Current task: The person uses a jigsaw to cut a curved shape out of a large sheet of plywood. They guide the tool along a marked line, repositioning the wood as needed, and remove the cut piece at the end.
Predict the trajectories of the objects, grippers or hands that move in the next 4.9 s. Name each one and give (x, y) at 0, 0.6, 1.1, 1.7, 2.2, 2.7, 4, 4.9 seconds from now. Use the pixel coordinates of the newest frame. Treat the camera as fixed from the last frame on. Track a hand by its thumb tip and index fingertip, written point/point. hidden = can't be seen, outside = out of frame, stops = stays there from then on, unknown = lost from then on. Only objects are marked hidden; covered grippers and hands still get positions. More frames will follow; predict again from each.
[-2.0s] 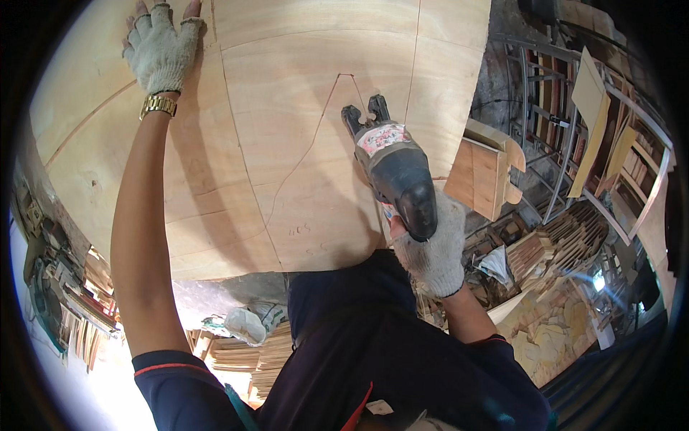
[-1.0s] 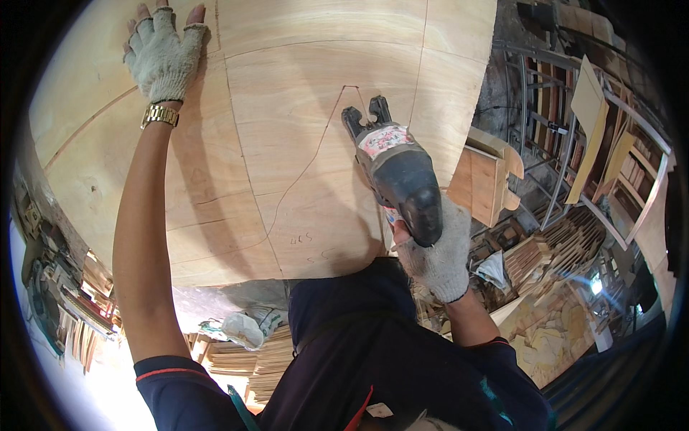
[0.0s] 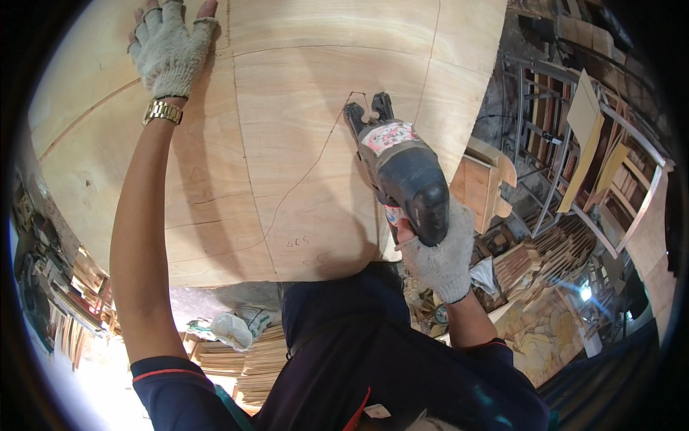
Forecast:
black corded jigsaw: (402, 172) (402, 171) (407, 165) (414, 156) (415, 152) (410, 159) (413, 163) (424, 153)
left hand: (204, 8)/outside (205, 7)/outside (206, 8)/outside (206, 5)/outside (212, 1)/outside outside outside unknown
right hand: (399, 229)/(409, 200) (400, 224)/(410, 198) (403, 220)/(414, 194) (415, 210)/(428, 180) (418, 201)/(436, 172) (419, 200)/(425, 190) (432, 194)/(437, 182) (445, 186)/(446, 179)

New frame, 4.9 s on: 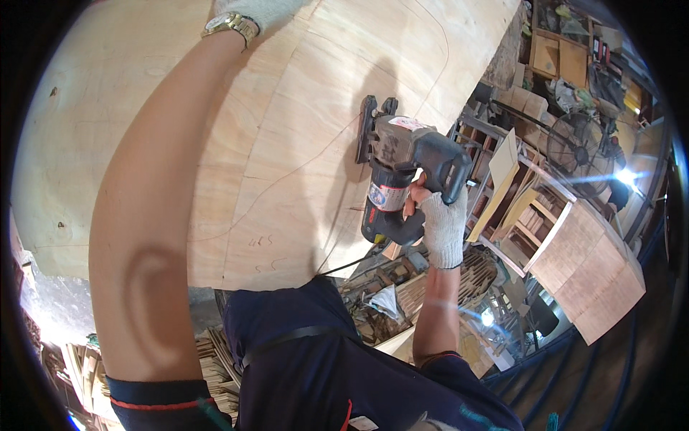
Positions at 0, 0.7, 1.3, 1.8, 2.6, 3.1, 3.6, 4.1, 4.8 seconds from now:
black corded jigsaw: (404, 159) (409, 151) (415, 145) (415, 143) (420, 129) (422, 125) (420, 124) (418, 121) (417, 119)
right hand: (416, 187)/(418, 182) (422, 183)/(426, 173) (430, 178)/(436, 162) (435, 176)/(438, 163) (448, 163)/(457, 134) (450, 165)/(448, 129) (451, 162)/(448, 133) (448, 160)/(447, 126) (445, 156)/(450, 128)

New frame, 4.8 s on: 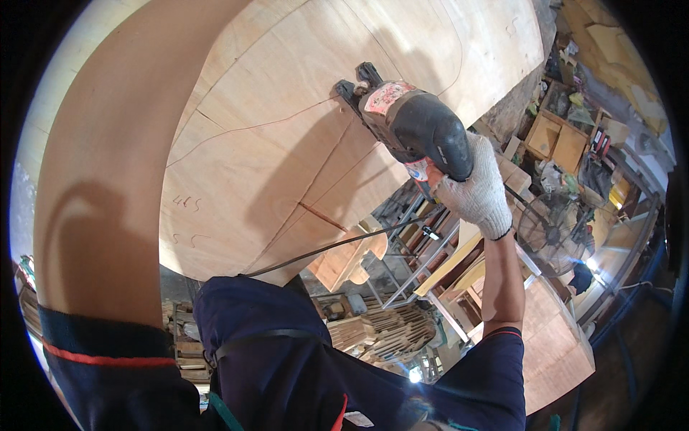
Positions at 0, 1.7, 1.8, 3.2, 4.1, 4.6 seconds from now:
black corded jigsaw: (408, 122) (419, 127) (420, 126) (412, 103) (411, 110) (414, 109)
left hand: outside (170, 232)/(181, 225) (169, 231)/(180, 224) (159, 234)/(168, 219) (157, 239)/(164, 226) (158, 238)/(163, 227)
right hand: (426, 170)/(440, 143) (447, 142)/(445, 140) (447, 141)/(446, 137) (448, 135)/(448, 113) (444, 147)/(443, 127) (451, 143)/(446, 123)

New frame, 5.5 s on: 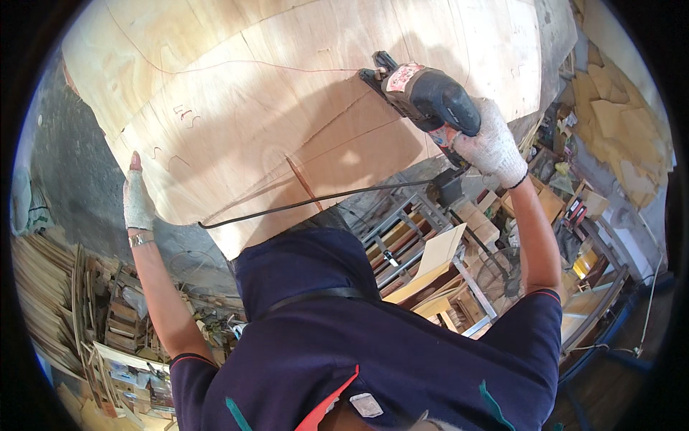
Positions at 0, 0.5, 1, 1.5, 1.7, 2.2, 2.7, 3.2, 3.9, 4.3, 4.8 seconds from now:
black corded jigsaw: (423, 95) (425, 91) (424, 84) (418, 79) (418, 79) (416, 79) (412, 78) (406, 78) (399, 79) (394, 77) (389, 76)
large marked plywood sheet: (304, 67) (307, 68) (311, 70) (317, 67) (318, 63) (318, 62) stops
right hand: (448, 130)/(448, 106) (452, 125)/(449, 107) (468, 116)/(455, 94) (469, 104)/(448, 74) (468, 108)/(448, 81) (464, 109)/(450, 86) (461, 107)/(446, 83) (455, 105)/(442, 82) (451, 108)/(438, 84) (447, 107)/(432, 82) (442, 107)/(423, 79)

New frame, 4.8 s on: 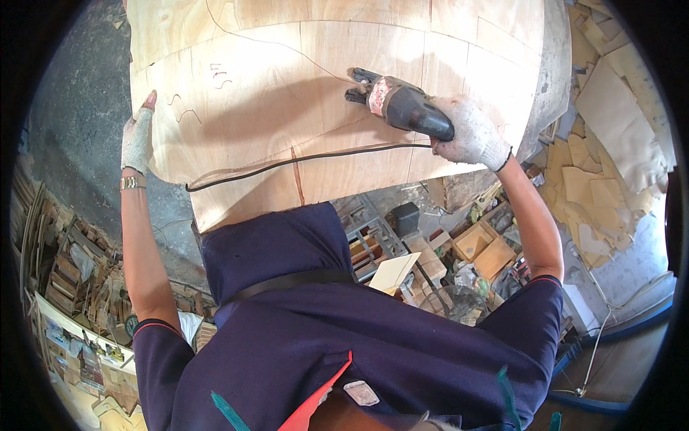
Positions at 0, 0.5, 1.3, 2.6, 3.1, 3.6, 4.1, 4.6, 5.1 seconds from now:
black corded jigsaw: (399, 103) (396, 102) (388, 100) (373, 97) (368, 98) (367, 97) (365, 96) (395, 93) (407, 93)
large marked plywood sheet: (333, 69) (331, 69) (332, 65) (330, 61) (330, 60) (328, 58) (330, 53) (343, 53) (352, 54)
left hand: (154, 95)/(157, 100) (154, 95)/(155, 98) (156, 94)/(156, 98) (156, 97)/(158, 101) (157, 98)/(159, 102) (158, 100)/(159, 105) (159, 98)/(161, 104) (182, 114)/(183, 119) (181, 98)/(185, 100)
right hand: (435, 139)/(426, 113) (434, 141)/(425, 110) (425, 138)/(421, 111) (408, 141)/(402, 111) (399, 143)/(397, 119) (397, 138)/(393, 118) (391, 136)/(389, 115) (426, 133)/(420, 111) (439, 134)/(435, 112)

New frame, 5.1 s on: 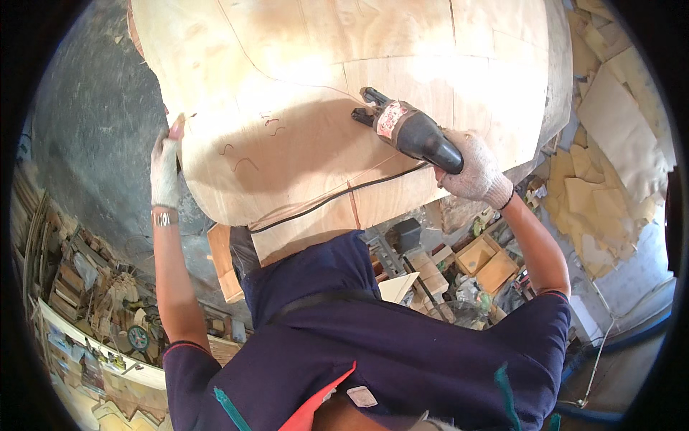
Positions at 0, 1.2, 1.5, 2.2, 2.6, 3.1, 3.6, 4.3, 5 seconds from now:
black corded jigsaw: (407, 128) (404, 125) (401, 124) (395, 120) (393, 117) (390, 113) (388, 111) (383, 107) (376, 104)
large marked plywood sheet: (353, 82) (356, 79) (356, 79) (357, 76) (357, 73) (358, 69) (360, 65) (360, 61) (358, 59)
left hand: (184, 128)/(187, 127) (209, 114)/(198, 122) (210, 115)/(201, 125) (211, 115)/(202, 125) (210, 114)/(208, 124) (211, 113)/(209, 122) stops
right hand: (437, 170)/(435, 148) (436, 169)/(430, 140) (434, 169)/(429, 142) (431, 166)/(425, 141) (428, 162)/(422, 137) (429, 159)/(419, 129) (431, 152)/(419, 124) (429, 147)/(419, 120) (425, 143)/(415, 118)

